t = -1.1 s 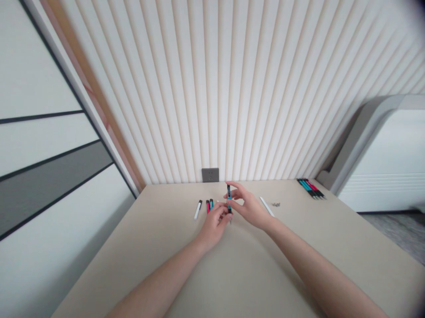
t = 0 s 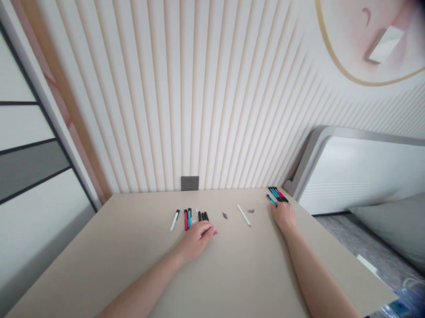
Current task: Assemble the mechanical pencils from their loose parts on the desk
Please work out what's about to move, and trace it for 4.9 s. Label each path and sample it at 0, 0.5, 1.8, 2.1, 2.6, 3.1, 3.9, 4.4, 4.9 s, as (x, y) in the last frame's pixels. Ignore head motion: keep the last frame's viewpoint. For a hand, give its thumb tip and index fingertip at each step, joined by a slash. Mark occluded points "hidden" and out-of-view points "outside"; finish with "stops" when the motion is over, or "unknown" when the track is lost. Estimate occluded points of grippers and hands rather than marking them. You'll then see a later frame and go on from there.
pink pencil barrel with black clip: (186, 220) (186, 220) (186, 220) (186, 220) (186, 220) (186, 220) (185, 220) (185, 224) (185, 232)
left hand: (217, 229)/(218, 238) (218, 231)/(219, 241) (218, 235)/(218, 244) (218, 236)/(218, 244) (218, 237)/(218, 245) (216, 242)/(221, 242) (184, 235)/(191, 228) (183, 236)/(190, 231) (188, 243)/(193, 236)
right hand: (275, 205)/(275, 207) (277, 208)/(278, 206) (281, 204)/(280, 202) (282, 204)/(280, 204) (283, 205)/(282, 202) (278, 203)/(277, 200) (221, 225)/(214, 222) (223, 223)/(219, 216) (223, 222)/(217, 219)

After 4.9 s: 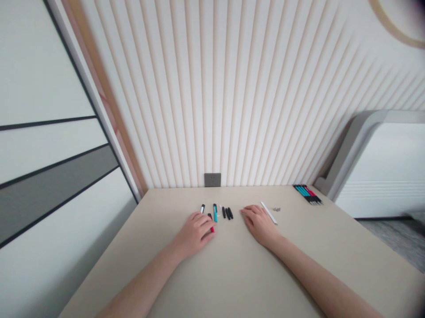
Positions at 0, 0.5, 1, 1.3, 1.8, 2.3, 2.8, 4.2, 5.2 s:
pink pencil barrel with black clip: (211, 223) (210, 233) (213, 242) (216, 248) (224, 239) (221, 231) (218, 225) (213, 217) (220, 225)
left hand: (214, 234)/(218, 228) (219, 239)/(216, 227) (219, 256)/(222, 234) (212, 239)/(219, 238) (219, 239)/(219, 238) (216, 232)/(218, 231) (212, 228)/(215, 226) (209, 222)/(211, 221) (215, 229)/(218, 226)
right hand: (247, 217)/(241, 213) (246, 217)/(240, 213) (247, 216)/(240, 213) (248, 217)/(241, 213) (248, 215)/(242, 214) (248, 216)/(243, 214) (246, 217)/(239, 214) (241, 221)/(238, 222) (235, 224)/(233, 225)

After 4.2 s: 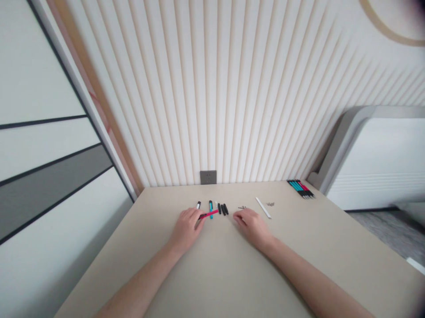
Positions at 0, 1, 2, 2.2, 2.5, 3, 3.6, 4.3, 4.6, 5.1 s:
pink pencil barrel with black clip: (209, 214) (215, 220) (220, 217) (220, 217) (219, 217) (216, 213) (216, 213) (216, 214) (216, 215) (218, 217)
left hand: (204, 219)/(206, 217) (210, 225)/(213, 222) (209, 222)/(210, 220) (207, 220)/(209, 218) stops
right hand: (235, 216)/(233, 218) (229, 219)/(228, 220) (233, 217)/(231, 215) (232, 218)/(230, 215) (231, 220)/(229, 214) (230, 224)/(224, 222) (230, 222)/(225, 218) (240, 218)/(236, 220) (236, 214)/(233, 216) (233, 217)/(230, 216)

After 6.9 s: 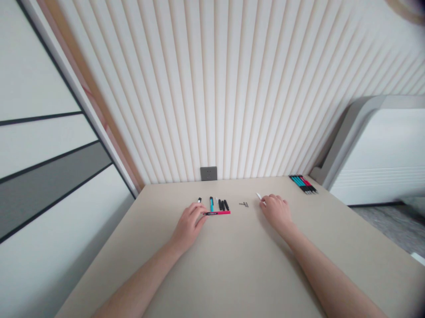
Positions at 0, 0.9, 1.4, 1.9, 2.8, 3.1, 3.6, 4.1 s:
thin white inner tube: (262, 201) (261, 202) (252, 199) (240, 209) (239, 210) (237, 217) (234, 212) (235, 214)
right hand: (263, 202)/(264, 204) (263, 203)/(265, 208) (254, 201)/(254, 204) (243, 209)/(240, 210) (243, 211)/(239, 212) (237, 217)/(232, 213) (236, 217)/(230, 209) (237, 214)/(235, 215)

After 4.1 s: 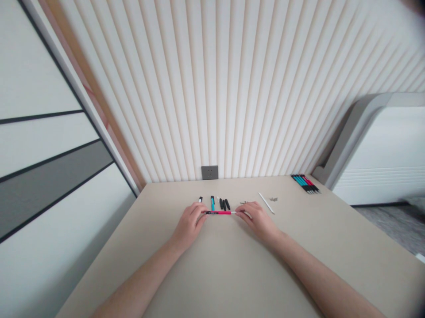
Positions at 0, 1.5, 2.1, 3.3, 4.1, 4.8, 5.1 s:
thin white inner tube: (236, 213) (235, 214) (235, 212) (234, 215) (232, 205) stops
right hand: (238, 213)/(236, 214) (239, 214)/(235, 216) (239, 213)/(236, 215) (237, 216)/(234, 218) (249, 202)/(246, 200) (244, 206)/(242, 208) (247, 201)/(244, 203)

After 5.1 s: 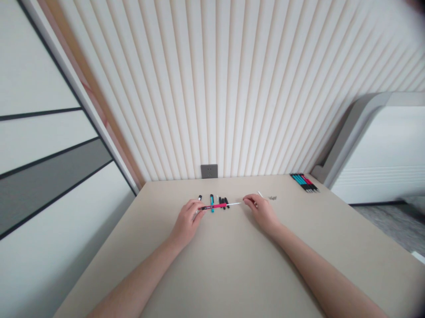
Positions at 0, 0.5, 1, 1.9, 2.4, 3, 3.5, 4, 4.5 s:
small metal spring: (244, 201) (241, 201) (241, 200) (236, 207) (235, 208) (237, 205) (231, 199) (233, 199) (235, 200)
black pencil grip section: (227, 202) (227, 202) (227, 202) (227, 202) (227, 202) (227, 202) (227, 202) (228, 204) (245, 197)
right hand: (246, 200)/(243, 202) (245, 201)/(242, 194) (246, 201)/(243, 195) (239, 208)/(237, 201) (238, 207)/(235, 202) (239, 204)/(237, 201) (239, 205)/(234, 200) (228, 208)/(228, 207) (246, 200)/(242, 195)

